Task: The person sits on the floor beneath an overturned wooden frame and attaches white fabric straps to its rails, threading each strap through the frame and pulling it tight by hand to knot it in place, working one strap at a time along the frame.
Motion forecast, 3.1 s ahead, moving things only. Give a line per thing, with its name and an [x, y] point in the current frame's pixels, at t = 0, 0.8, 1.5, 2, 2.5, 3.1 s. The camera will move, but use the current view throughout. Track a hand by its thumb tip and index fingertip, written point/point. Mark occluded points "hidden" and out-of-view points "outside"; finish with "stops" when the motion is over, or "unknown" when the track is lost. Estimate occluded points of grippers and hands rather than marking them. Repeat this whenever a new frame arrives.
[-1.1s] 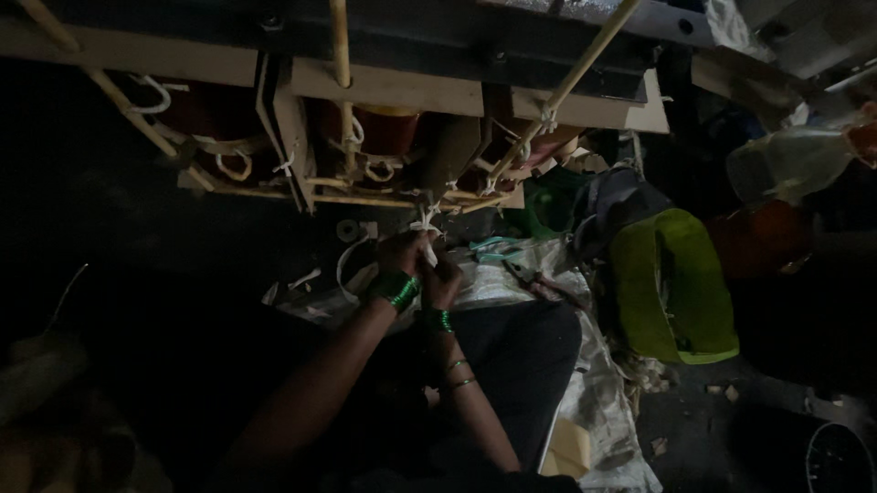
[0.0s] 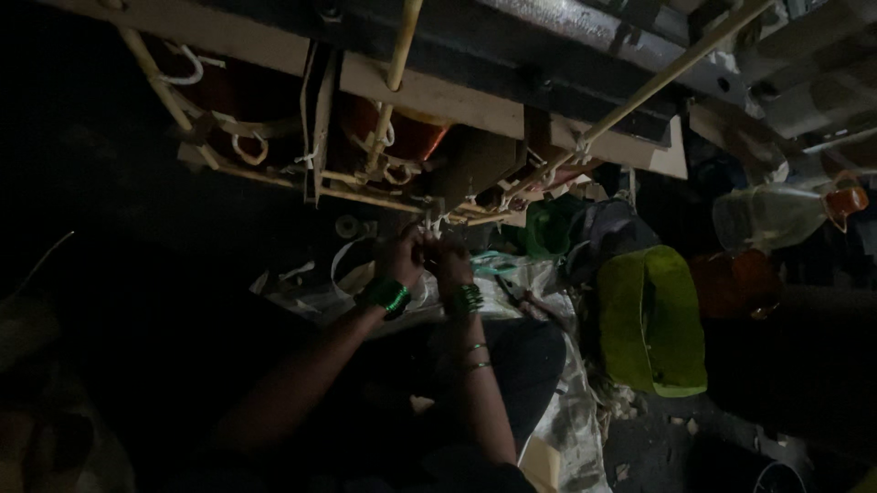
left hand: [435, 236]/[434, 206] [436, 235]/[455, 230] [423, 202]/[436, 197] [440, 221]/[450, 219] [411, 211]/[425, 210] [406, 211]/[414, 232]
right hand: [428, 220]/[414, 226] [430, 251]/[427, 245] [447, 226]/[436, 208] [444, 221]/[444, 209] [437, 229]/[445, 211] [441, 245]/[441, 233]

